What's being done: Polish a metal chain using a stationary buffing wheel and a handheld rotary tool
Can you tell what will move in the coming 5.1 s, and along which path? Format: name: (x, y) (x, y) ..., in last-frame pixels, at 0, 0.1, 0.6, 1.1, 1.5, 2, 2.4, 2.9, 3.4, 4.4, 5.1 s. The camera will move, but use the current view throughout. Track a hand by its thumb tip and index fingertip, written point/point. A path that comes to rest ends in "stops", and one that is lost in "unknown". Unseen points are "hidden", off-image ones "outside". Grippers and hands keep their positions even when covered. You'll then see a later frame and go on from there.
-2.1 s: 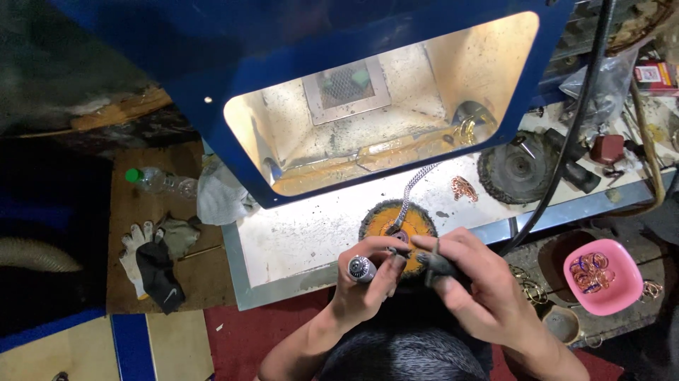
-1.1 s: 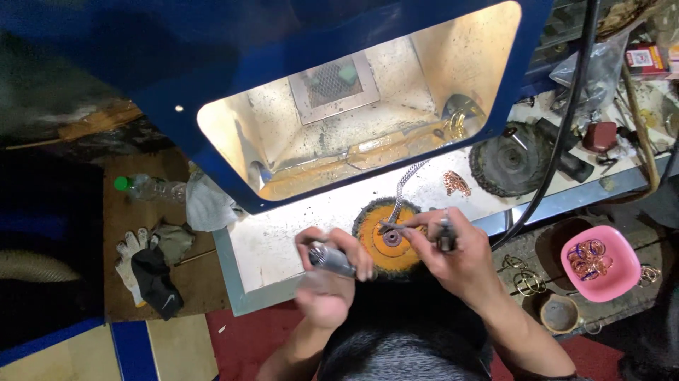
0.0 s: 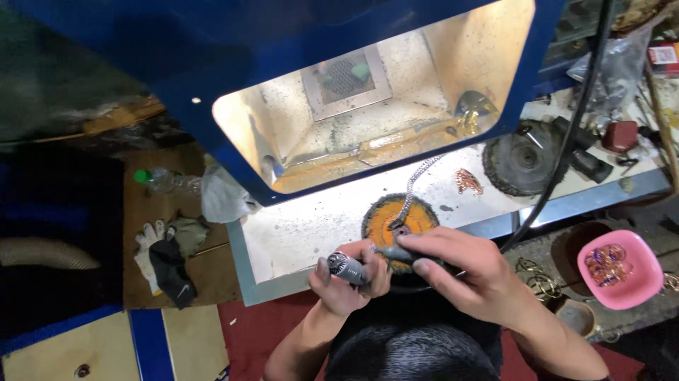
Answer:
silver rotary tool handpiece: (348, 268) (346, 272) (350, 279) (357, 282) (360, 280) (365, 279) (375, 280) (378, 279) (381, 278) stops
black-handled chuck key: (404, 255) (404, 266) (394, 273) (403, 272) (409, 272) (407, 273) (413, 269) (425, 273) (423, 273) (438, 272) (430, 272)
left hand: (325, 261)/(369, 276) (322, 260)/(359, 281) (335, 277)/(362, 297) (345, 281)/(369, 299) (353, 277)/(375, 297) (356, 277)/(373, 298) (368, 279)/(375, 299) (370, 282)/(379, 297) (376, 279)/(381, 297) (390, 278)/(387, 299) (383, 276)/(383, 295)
right hand: (422, 266)/(402, 240) (413, 274)/(400, 248) (401, 277)/(384, 259) (410, 276)/(395, 261) (423, 279)/(406, 259) (414, 276)/(406, 269) (424, 270)/(410, 261) (422, 290)/(413, 261) (441, 284)/(416, 261) (431, 281)/(429, 269) (433, 280)/(423, 265)

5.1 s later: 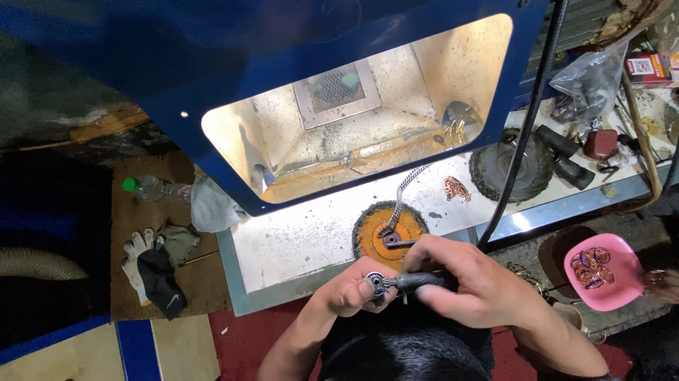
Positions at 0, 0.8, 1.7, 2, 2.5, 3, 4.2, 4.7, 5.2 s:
silver rotary tool handpiece: (376, 286) (359, 278) (331, 269) (330, 276) (320, 268) (323, 270) (379, 286) (383, 287) (394, 284)
black-handled chuck key: (419, 280) (417, 266) (443, 207) stops
small dark polishing bit: (401, 244) (401, 244) (397, 245) (380, 268) (372, 265) (375, 269) (395, 291) (394, 288) (409, 283)
left hand: (373, 285)/(374, 303) (352, 276)/(363, 296) (351, 289)/(365, 268) (383, 277)/(391, 262) (371, 266)/(369, 261) (376, 270)/(372, 264) (365, 298)/(395, 285) (372, 297)/(395, 286) (395, 294)/(398, 287)
right hand: (423, 288)/(412, 274) (414, 279)/(406, 255) (401, 250)/(396, 251) (390, 270)/(384, 279) (384, 287)/(373, 262) (384, 292)/(379, 267) (436, 304)/(400, 275) (432, 303)/(399, 280) (441, 304)/(449, 306)

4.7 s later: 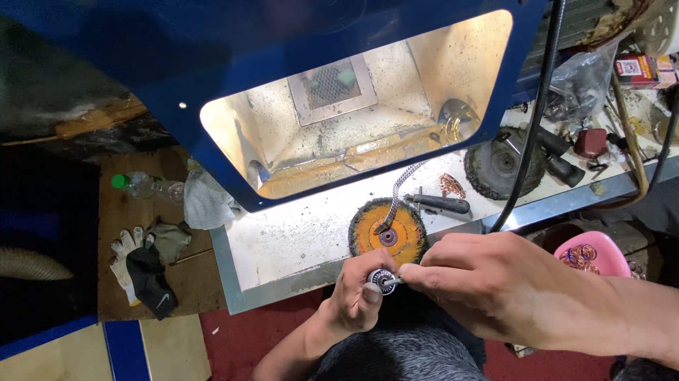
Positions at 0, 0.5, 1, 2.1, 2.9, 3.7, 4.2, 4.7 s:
small dark polishing bit: (394, 282) (408, 277) (411, 277) hidden (392, 287) (393, 288) (395, 285) (398, 284)
left hand: (371, 291)/(393, 281) (394, 288)/(395, 282) (398, 288)/(396, 281) (395, 306)/(395, 295) (396, 295)/(380, 293) (394, 295)/(386, 289) (398, 298)/(391, 289) (401, 293)/(391, 288)
right hand: (432, 297)/(399, 274) (439, 298)/(448, 299) (444, 292)/(454, 300) (440, 284)/(444, 299) (408, 301)/(396, 290) (411, 305)/(395, 293) (415, 307)/(397, 292) (418, 298)/(402, 285)

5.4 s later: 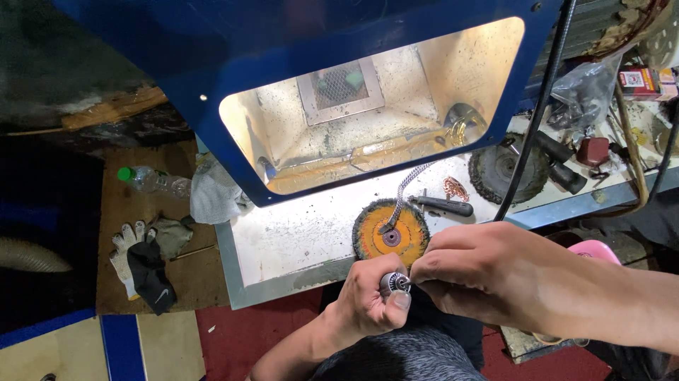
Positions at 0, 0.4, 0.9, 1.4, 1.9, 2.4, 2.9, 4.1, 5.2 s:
silver rotary tool handpiece: (394, 285) (395, 285) (394, 281) (392, 279) (389, 281) (390, 291) (387, 294) (393, 300) (393, 304)
left hand: (407, 292)/(396, 289) (411, 293)/(394, 290) (413, 289)/(392, 288) (411, 286)/(390, 284) (406, 289)/(390, 288) (386, 291)/(393, 303) (384, 293)/(389, 307) (394, 300)/(395, 308) (402, 309)/(385, 311)
right hand: (429, 298)/(413, 288) (419, 301)/(413, 292) (420, 304)/(417, 293) (416, 295)/(409, 278) (417, 294)/(406, 280) (402, 293)/(412, 291) (399, 300)/(396, 290) (429, 309)/(394, 294) (425, 327)/(423, 332)

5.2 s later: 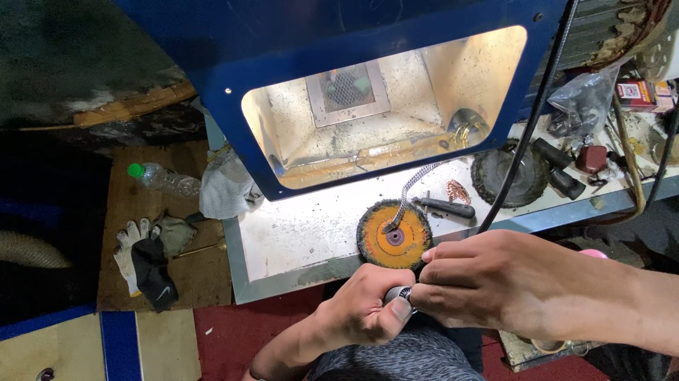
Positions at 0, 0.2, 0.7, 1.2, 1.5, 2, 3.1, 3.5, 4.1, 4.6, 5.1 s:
silver rotary tool handpiece: (399, 296) (400, 295) (401, 294) (401, 286) (396, 279) (398, 275) (344, 268) (358, 279) (360, 277) stops
black-handled chuck key: (447, 207) (447, 207) (447, 207) (447, 207) (447, 207) (447, 207) (426, 250) (400, 271) (406, 268) (403, 273) (400, 264)
small dark polishing bit: hidden hidden hidden (422, 275) (412, 271) (410, 268) (327, 250) (345, 265) (347, 261) stops
left hand: (408, 300)/(390, 304) (409, 300)/(389, 304) (412, 298)/(392, 305) (399, 279)/(394, 303) (396, 275)/(394, 303) (397, 270)/(391, 299) (329, 261)/(354, 292) (351, 275)/(367, 300) (353, 274)/(365, 301) (352, 276)/(368, 301) (355, 272)/(371, 299)
right hand: (431, 315)/(429, 322) (447, 299)/(427, 315) (432, 316)/(421, 306) (432, 303)/(389, 266) (414, 289)/(395, 276) (415, 286)/(398, 273) (433, 266)/(420, 233) (410, 289)/(394, 256) (415, 283)/(399, 256) (415, 288)/(396, 262) (417, 279)/(406, 251)

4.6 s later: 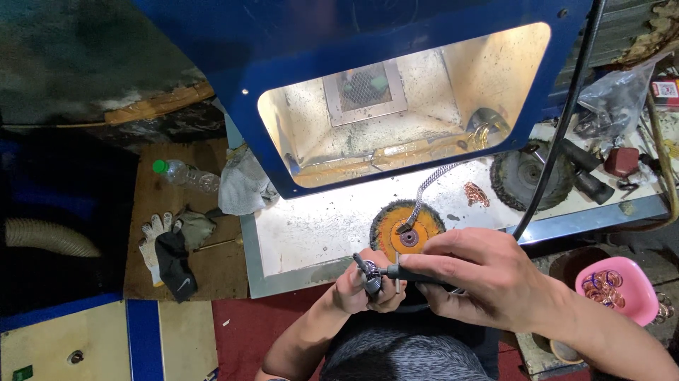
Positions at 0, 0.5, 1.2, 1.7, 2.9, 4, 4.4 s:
silver rotary tool handpiece: (372, 278) (374, 277) (382, 265) (387, 265) (396, 263) (408, 266) (406, 262)
black-handled chuck key: (412, 273) (409, 264) (422, 258) (436, 253) (437, 252) (442, 254) (435, 251)
small dark polishing bit: (360, 261) (362, 259) (375, 242) (384, 237) (394, 236) (413, 234) (407, 229)
left hand: (361, 274)/(377, 300) (364, 271)/(381, 299) (377, 250)/(387, 287) (383, 247)/(392, 281) (393, 245)/(402, 280) (409, 248)/(408, 285) (403, 245)/(407, 282)
right hand: (424, 289)/(405, 262) (427, 280)/(416, 251) (431, 276)/(427, 247) (440, 265)/(433, 244) (442, 264)/(436, 237) (449, 264)/(443, 251) (438, 264)/(437, 248)

